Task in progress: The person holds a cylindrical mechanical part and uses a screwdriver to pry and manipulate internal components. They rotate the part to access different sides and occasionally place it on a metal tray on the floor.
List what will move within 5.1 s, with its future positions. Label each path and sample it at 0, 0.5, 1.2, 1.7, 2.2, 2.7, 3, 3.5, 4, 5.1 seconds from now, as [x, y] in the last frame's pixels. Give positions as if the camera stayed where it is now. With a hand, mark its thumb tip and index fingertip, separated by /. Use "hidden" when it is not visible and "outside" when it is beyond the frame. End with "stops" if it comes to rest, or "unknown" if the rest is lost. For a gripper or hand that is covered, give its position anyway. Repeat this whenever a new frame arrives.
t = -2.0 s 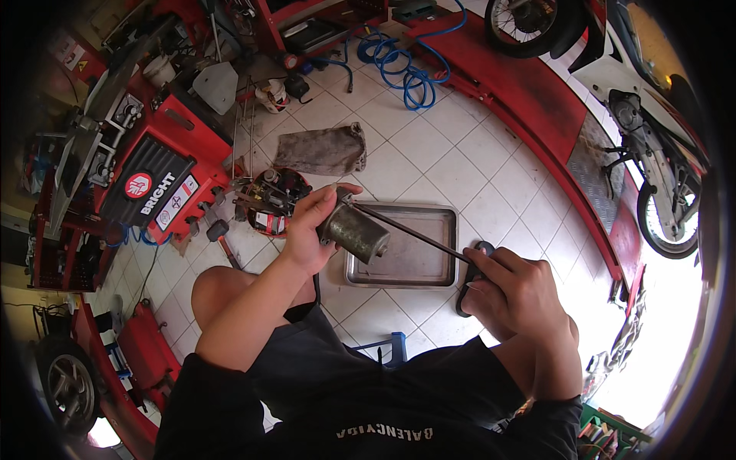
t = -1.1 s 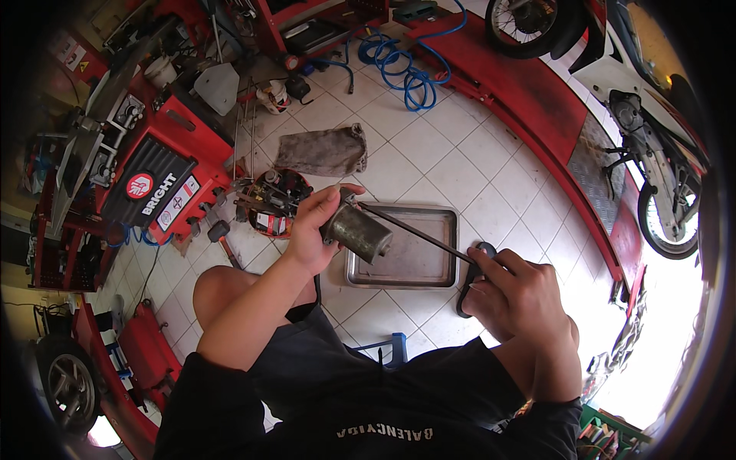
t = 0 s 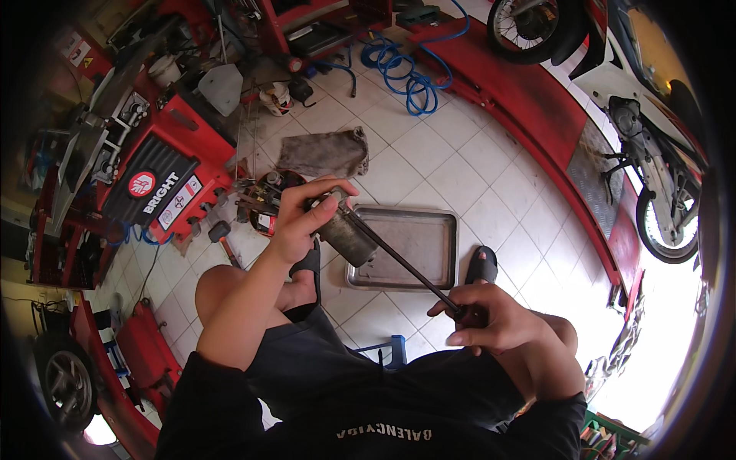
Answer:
cylindrical metal starter motor: [344, 233] [349, 236] [373, 256] [372, 261] [377, 261] [379, 264] stops
long red-handled screwdriver: [435, 291] [431, 299] [389, 332] [392, 336] [394, 334] [396, 336] [396, 333] [402, 332] [404, 327] [404, 326]
left hand: [337, 204]/[353, 198] [347, 204]/[363, 201] [392, 233]/[400, 235] [391, 236]/[401, 243] [399, 236]/[408, 242] [396, 237]/[406, 242] [399, 238]/[408, 245] [402, 236]/[408, 250] [401, 234]/[408, 243] [403, 241]/[406, 249]
right hand: [451, 332]/[436, 306] [438, 322]/[431, 313] [378, 335]/[381, 331] [387, 336]/[384, 316] [388, 332]/[385, 321] [394, 332]/[387, 319] [394, 334]/[386, 314] [397, 339]/[395, 314] [400, 330]/[393, 312] [403, 315]/[398, 302]

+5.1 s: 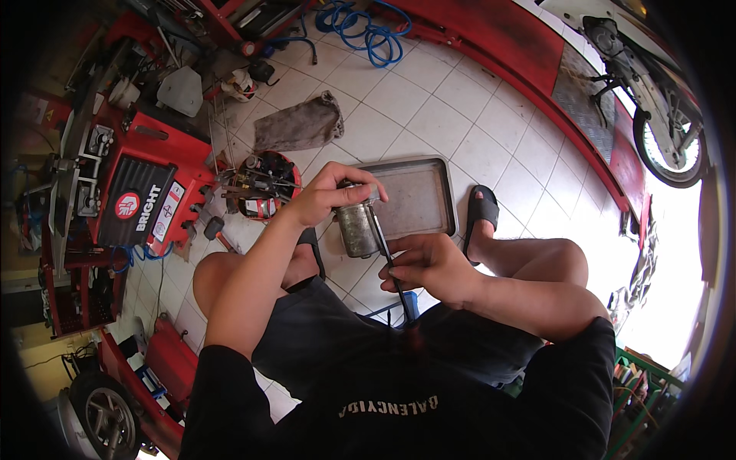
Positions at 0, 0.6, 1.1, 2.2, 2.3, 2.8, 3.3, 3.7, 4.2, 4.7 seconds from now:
cylindrical metal starter motor: [358, 222] [359, 229] [348, 218] [362, 224] [363, 224] [356, 208] [389, 228] [394, 234] [399, 245] [413, 286]
long red-handled screwdriver: [396, 283] [396, 285] [392, 277] [401, 285] [402, 285] [419, 271] [463, 262] [478, 224] [440, 241] [445, 328]
left hand: [373, 192]/[382, 200] [376, 199]/[385, 205] [363, 190]/[370, 193] [379, 204]/[381, 205] [381, 209]/[380, 206] [352, 169]/[365, 183] [379, 184]/[401, 202] [376, 192]/[401, 209] [393, 206]/[411, 222] [414, 247]/[425, 268]
right hand: [390, 271]/[385, 258] [395, 294]/[384, 276] [386, 271]/[378, 262] [397, 253]/[391, 248] [396, 252]/[395, 248] [413, 265]/[383, 232] [462, 285]/[412, 232] [415, 234]/[413, 183] [440, 237]/[415, 78] outside

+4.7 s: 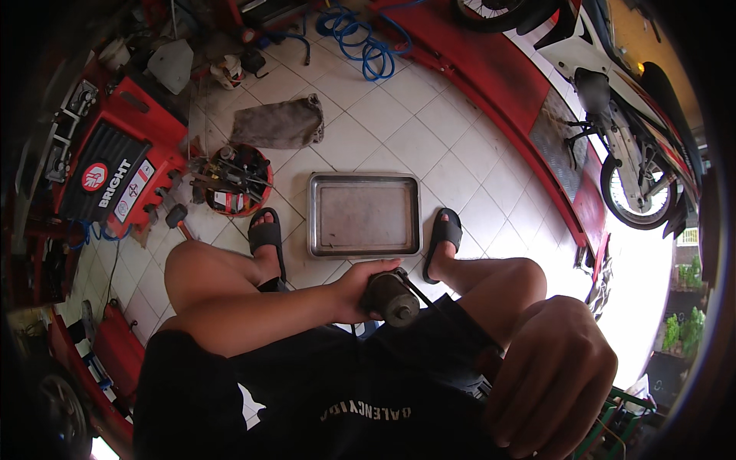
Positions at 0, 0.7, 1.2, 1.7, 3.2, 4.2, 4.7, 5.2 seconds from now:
cylindrical metal starter motor: [392, 299] [379, 257] [379, 263] [381, 220] [280, 144] [374, 141] stops
long red-handled screwdriver: [460, 335] [459, 277] [471, 283] [498, 197] hidden [412, 182] stops
left hand: [397, 262]/[405, 283] [379, 218]/[388, 238] [380, 224]/[389, 245] [369, 186]/[386, 205] [259, 118]/[296, 114] [326, 109]/[355, 108] stops
right hand: [590, 441]/[535, 453] [527, 372]/[531, 351] [538, 359]/[535, 347] [491, 202]/[487, 193] [342, 233]/[344, 233] [369, 180]/[375, 163] [366, 172]/[375, 153] [361, 174]/[373, 157]

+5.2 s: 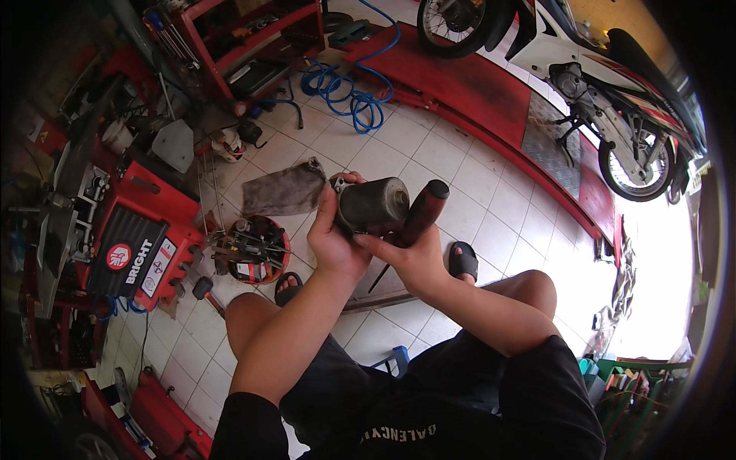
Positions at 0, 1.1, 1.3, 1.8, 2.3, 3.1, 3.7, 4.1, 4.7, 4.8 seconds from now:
cylindrical metal starter motor: [370, 206] [369, 202] [371, 203] [368, 201] [360, 199] [355, 207] [359, 212] [364, 217] [367, 227] [369, 226]
long red-handled screwdriver: [406, 238] [398, 242] [397, 244] [397, 248] [404, 238] [476, 183] [469, 191] [461, 188] [445, 185] [447, 185]
left hand: [320, 190]/[345, 179] [321, 189]/[348, 179] [322, 189]/[350, 178] [323, 188]/[350, 180] [322, 187]/[344, 180] [324, 196]/[343, 192] [327, 198]/[345, 193] [328, 205]/[349, 194] [340, 212]/[358, 207] [340, 212]/[358, 207]
right hand: [362, 242]/[370, 223] [355, 242]/[361, 233] [359, 242]/[363, 233] [360, 245]/[367, 234] [374, 245]/[381, 218] [458, 194]/[441, 181] [448, 202]/[430, 197] [437, 201]/[424, 205] [417, 213]/[413, 198] [411, 215]/[406, 197]

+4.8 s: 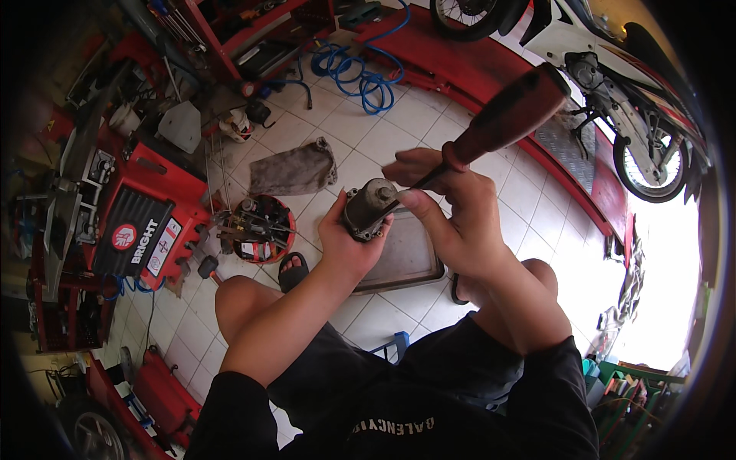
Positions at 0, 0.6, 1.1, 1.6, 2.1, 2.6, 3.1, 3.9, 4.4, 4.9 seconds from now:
cylindrical metal starter motor: [369, 207] [372, 211] [374, 214] [372, 213] [373, 215] [378, 219] [378, 225] [380, 230] [391, 234] [389, 242]
long red-handled screwdriver: [446, 164] [441, 159] [438, 160] [431, 157] [436, 168] [431, 160] [433, 187] [415, 194] [460, 222] [430, 241]
left hand: [340, 192]/[358, 187] [345, 193]/[366, 188] [350, 200]/[371, 194] [349, 200]/[369, 192] [347, 200]/[369, 194] [354, 201]/[374, 197] [357, 204]/[378, 197] [362, 210]/[391, 205] [372, 211]/[390, 214] [370, 218]/[381, 223]
right hand: [406, 195]/[402, 176] [416, 193]/[402, 172] [407, 185]/[401, 167] [409, 191]/[399, 179] [403, 193]/[394, 171] [401, 202]/[394, 163] [385, 220]/[376, 184] [386, 238]/[390, 213] [605, 265]/[517, 94] [560, 144]/[535, 198]

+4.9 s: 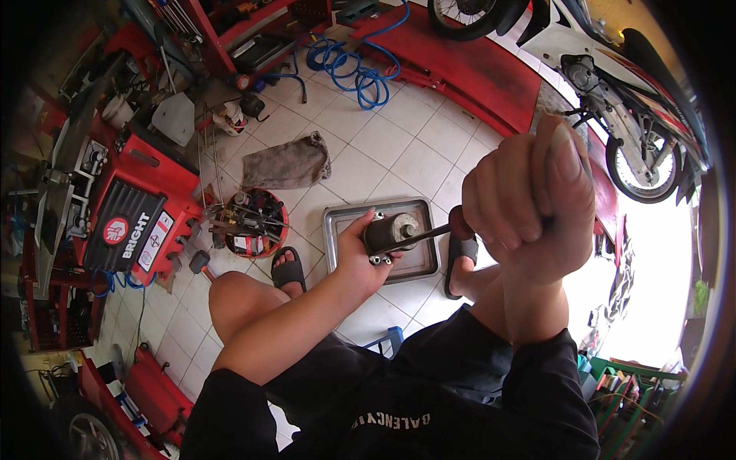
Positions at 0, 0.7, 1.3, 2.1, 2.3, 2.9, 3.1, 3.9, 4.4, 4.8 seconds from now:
cylindrical metal starter motor: [389, 235] [398, 245] [383, 238] [388, 243] [377, 239] [348, 250] [359, 242] [355, 249] [365, 235] [330, 215]
long red-handled screwdriver: [449, 228] [456, 260] [457, 236] [466, 248] [462, 224] [550, 216] [547, 186] [521, 188] [484, 244] [530, 197]
left hand: [370, 211]/[381, 216] [385, 217]/[396, 223] [367, 214]/[375, 220] [374, 218]/[384, 223] [360, 215]/[370, 217] [346, 218]/[367, 228] [350, 216]/[372, 225] [341, 218]/[369, 224] [355, 210]/[370, 214] [308, 198]/[329, 197]
right hand: [574, 137]/[548, 188] [578, 348]/[590, 276] [599, 153]/[558, 200] [640, 204]/[577, 249] [585, 115]/[556, 173] [549, 264]/[533, 256] [536, 223]/[522, 238] [502, 197]/[486, 224] [567, 193]/[535, 213] [603, 155]/[574, 178]

